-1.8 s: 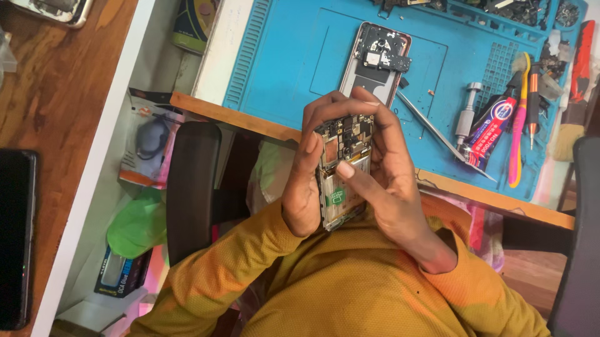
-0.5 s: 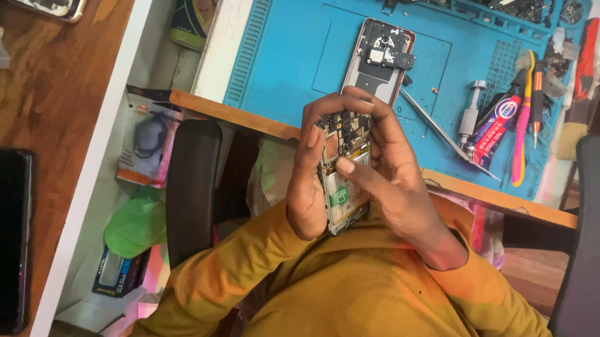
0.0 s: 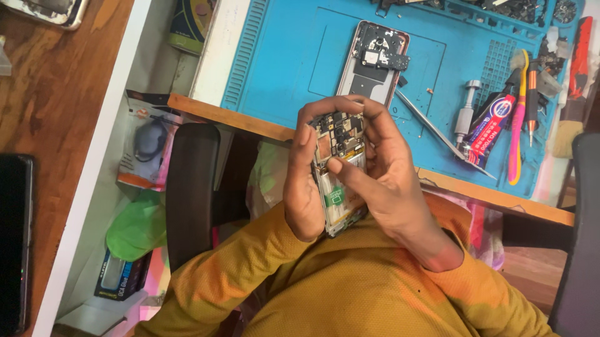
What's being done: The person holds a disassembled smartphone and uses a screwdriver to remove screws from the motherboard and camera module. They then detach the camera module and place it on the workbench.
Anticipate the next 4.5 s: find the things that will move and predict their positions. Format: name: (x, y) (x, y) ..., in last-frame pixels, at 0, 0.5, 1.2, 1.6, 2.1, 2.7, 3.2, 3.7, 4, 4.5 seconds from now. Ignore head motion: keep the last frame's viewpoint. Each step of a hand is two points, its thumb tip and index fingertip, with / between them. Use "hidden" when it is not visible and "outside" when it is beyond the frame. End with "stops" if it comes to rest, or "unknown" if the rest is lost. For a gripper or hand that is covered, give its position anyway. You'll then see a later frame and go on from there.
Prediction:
opened smartphone with exposed motherboard and battery: (340, 173) (338, 172) (349, 164) (374, 143) (367, 148) (366, 149) (365, 149) (366, 148) (369, 145) (370, 145)
left hand: (301, 128)/(346, 114) (300, 122)/(347, 114) (314, 114)/(349, 93) (353, 135)/(347, 72) (346, 142)/(336, 84) (348, 138)/(336, 86) (347, 142)/(334, 88) (346, 144)/(335, 92) (339, 130)/(338, 73) (344, 129)/(341, 72)
right hand: (333, 166)/(347, 102) (334, 163)/(342, 107) (344, 147)/(350, 83) (375, 129)/(411, 62) (364, 136)/(400, 77) (357, 136)/(395, 70) (354, 137)/(388, 75) (350, 134)/(378, 84) (364, 130)/(382, 69) (367, 130)/(387, 69)

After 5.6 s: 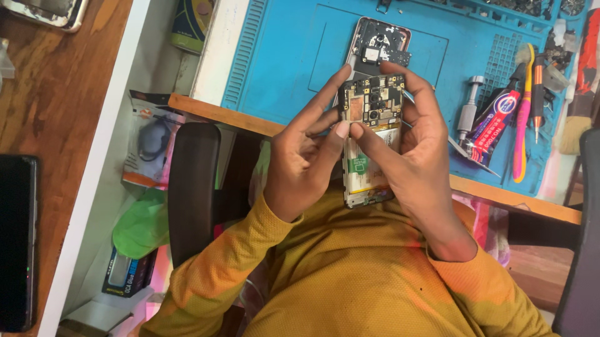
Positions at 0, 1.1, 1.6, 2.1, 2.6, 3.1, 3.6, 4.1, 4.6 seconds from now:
opened smartphone with exposed motherboard and battery: (371, 141) (377, 146) (366, 146) (359, 148) (358, 151) (360, 154) (359, 157) (351, 154) (353, 156)
left hand: (342, 128)/(338, 76) (350, 134)/(348, 80) (351, 124)/(342, 71) (344, 114)/(338, 74) (343, 117)/(337, 78) (342, 120)/(342, 93) (343, 122)/(349, 95) (333, 113)/(337, 96) (337, 115)/(336, 94)
right hand: (352, 127)/(384, 64) (358, 132)/(378, 82) (382, 125)/(377, 70) (378, 128)/(368, 76) (376, 128)/(369, 82) (394, 100)/(367, 88) (388, 107)/(369, 99) (385, 127)/(361, 81) (367, 135)/(358, 80)

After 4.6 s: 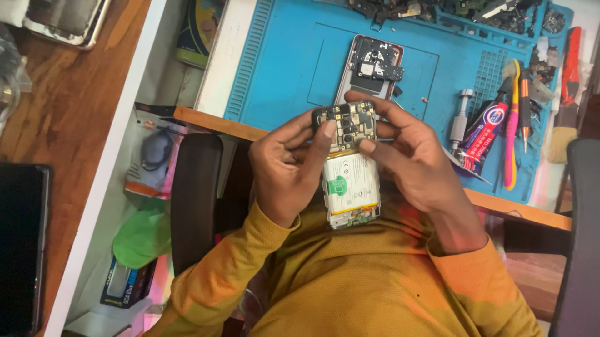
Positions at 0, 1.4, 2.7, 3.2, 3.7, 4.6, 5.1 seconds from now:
opened smartphone with exposed motherboard and battery: (349, 165) (308, 150) stops
silver precision screwdriver: (459, 124) (482, 70) (423, 99) (403, 84) (423, 83) (394, 92) (405, 85)
left hand: (332, 127)/(331, 108) (289, 95)/(313, 72) (295, 94)/(316, 75) (294, 96)/(315, 75) (291, 95)/(313, 74) (291, 96)/(312, 75) (293, 98)/(317, 77)
right hand: (361, 146)/(352, 95) (477, 72)/(491, 62) (415, 107)/(465, 49) (404, 79)/(407, 71) (433, 76)/(431, 70) (378, 98)/(404, 49) (406, 85)/(437, 39)

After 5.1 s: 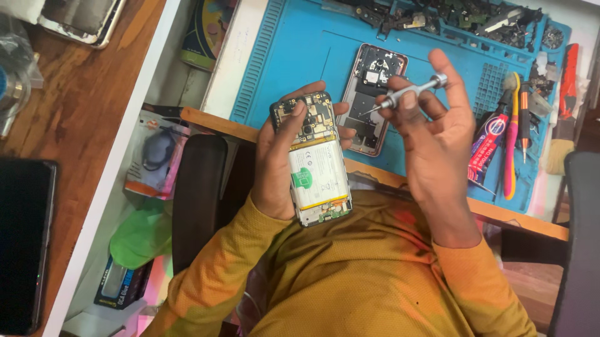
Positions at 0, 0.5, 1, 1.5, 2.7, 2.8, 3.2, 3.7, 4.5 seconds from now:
silver precision screwdriver: (405, 95) (361, 113) (360, 112) (362, 116) (328, 128) stops
left hand: (297, 104)/(320, 84) (300, 106)/(323, 86) (300, 109)/(324, 90) (301, 109)/(325, 91) (298, 107)/(317, 97) (297, 106)/(316, 97) (296, 107)/(317, 93) (293, 105)/(314, 95) (283, 106)/(310, 104)
right hand: (407, 95)/(437, 52) (354, 118)/(397, 62) (350, 118)/(395, 63) (350, 124)/(403, 68) (346, 126)/(323, 105) (340, 129)/(323, 107) (343, 120)/(324, 94) (331, 122)/(321, 94) (330, 122)/(329, 88)

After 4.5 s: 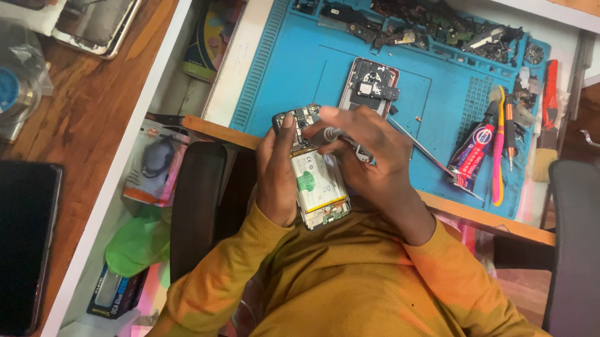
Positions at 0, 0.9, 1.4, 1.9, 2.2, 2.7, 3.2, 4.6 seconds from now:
silver precision screwdriver: (327, 136) (400, 127) (394, 128) (399, 104) (390, 103) (384, 105) (382, 106) (378, 106)
left hand: (284, 119)/(310, 118) (289, 119)/(318, 108) (290, 118)/(319, 109) (326, 137)/(324, 113) (335, 141)/(339, 131) stops
right hand: (329, 134)/(328, 103) (394, 137)/(413, 88) (392, 139)/(397, 91) (398, 107)/(436, 69) (381, 106)/(438, 66) (373, 111)/(428, 70) (369, 112)/(428, 71) (366, 113)/(425, 61)

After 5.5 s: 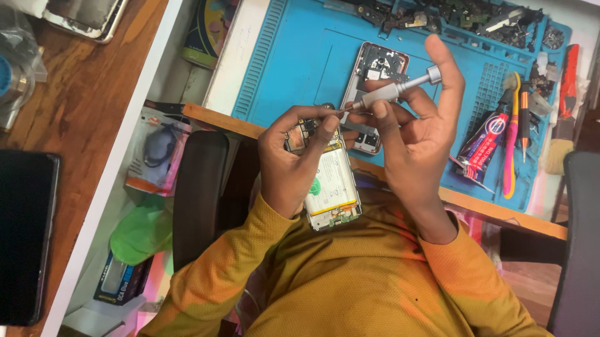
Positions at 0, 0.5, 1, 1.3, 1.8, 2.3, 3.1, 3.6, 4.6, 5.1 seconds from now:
opened smartphone with exposed motherboard and battery: (323, 169) (324, 170) (326, 170) (325, 167) (324, 169) (324, 170) (325, 171) (326, 169) (368, 177) (323, 178)
silver precision screwdriver: (387, 93) (394, 92) (393, 94) (400, 95) (389, 102) (387, 105) (391, 92) (398, 91) (449, 108) (393, 103)
left hand: (334, 123)/(336, 116) (331, 120)/(339, 113) (332, 120)/(340, 112) (337, 124)/(330, 85) (340, 130)/(316, 77) (340, 130)/(322, 85) (343, 132)/(326, 90) (342, 133)/(328, 92) (388, 134)/(382, 107) (339, 133)/(331, 107)
right hand: (378, 103)/(438, 46) (383, 103)/(449, 52) (379, 106)/(448, 52) (388, 103)/(466, 57) (378, 109)/(441, 65) (373, 112)/(435, 67) (383, 93)/(433, 44) (383, 97)/(446, 51) (431, 110)/(504, 69) (384, 111)/(455, 52)

